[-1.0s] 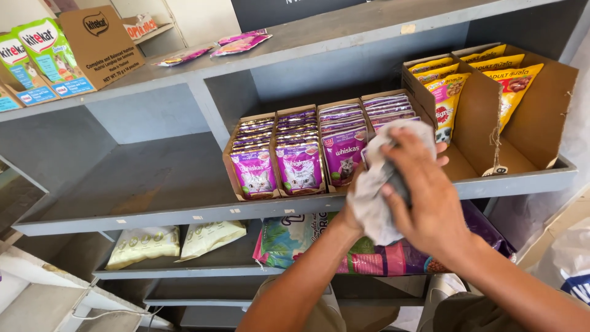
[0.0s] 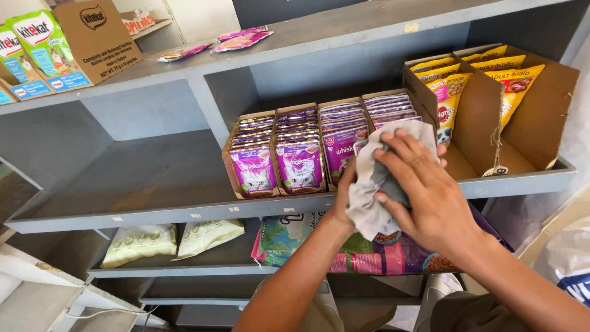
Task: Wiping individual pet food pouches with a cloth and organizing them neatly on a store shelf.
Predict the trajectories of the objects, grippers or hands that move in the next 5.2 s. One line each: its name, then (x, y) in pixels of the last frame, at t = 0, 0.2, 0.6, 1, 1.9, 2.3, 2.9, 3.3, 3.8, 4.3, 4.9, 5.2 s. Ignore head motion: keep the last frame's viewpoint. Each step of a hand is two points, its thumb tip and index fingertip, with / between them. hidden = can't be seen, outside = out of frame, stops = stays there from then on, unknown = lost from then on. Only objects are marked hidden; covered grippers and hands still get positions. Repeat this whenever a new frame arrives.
purple Whiskas pouch: hidden (393, 161) (387, 165) (383, 161) (388, 166) (376, 154) (362, 157) (362, 156) (343, 155) (339, 157) (341, 155) (352, 157)
grey-white wiping cloth: (387, 180) (384, 192) (392, 177) (390, 178) (391, 180) (379, 190) (383, 189) (373, 207) (376, 201) (377, 202) (374, 208) (414, 188)
left hand: (356, 157)/(388, 155) (364, 148)/(425, 134) (363, 153)/(410, 139) (358, 152)/(402, 147) (368, 152)/(420, 137) (356, 152)/(391, 138) (318, 148)/(368, 125) (318, 146)/(396, 126) (286, 145)/(336, 107) (283, 148)/(340, 106) (283, 149)/(338, 104) (293, 146)/(361, 104)
right hand: (377, 197)/(379, 151) (368, 220)/(354, 179) (384, 200)/(376, 157) (390, 201)/(380, 160) (390, 192)/(384, 149) (377, 211)/(362, 172) (382, 203)/(371, 166) (370, 235)/(354, 199) (374, 221)/(363, 187) (383, 213)/(373, 180) (381, 216)/(375, 186) (424, 202)/(421, 176)

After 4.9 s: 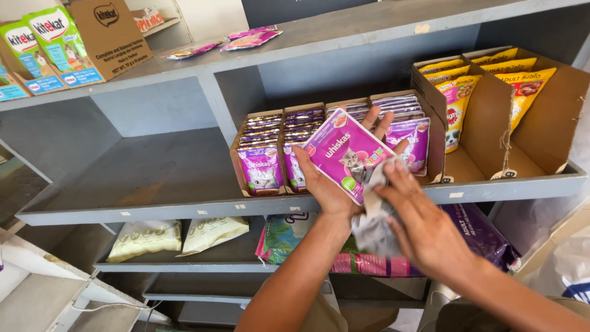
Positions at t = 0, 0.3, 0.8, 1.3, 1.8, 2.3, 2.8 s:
purple Whiskas pouch: (348, 155) (359, 158) (399, 159) (391, 155) (398, 163) (397, 158) (369, 157)
grey-white wiping cloth: (380, 208) (421, 189) (388, 196) (389, 184) (392, 184) (391, 190) (404, 191)
left hand: (291, 148)/(346, 104) (301, 145)/(369, 105) (368, 143)/(411, 141) (360, 152)/(405, 137) (375, 160)/(420, 134) (375, 146)/(431, 141) (338, 136)/(371, 123)
right hand: (387, 216)/(382, 186) (430, 203)/(428, 177) (374, 217)/(362, 182) (390, 195)/(386, 157) (390, 197)/(382, 159) (380, 209)/(373, 175) (396, 171)/(404, 150)

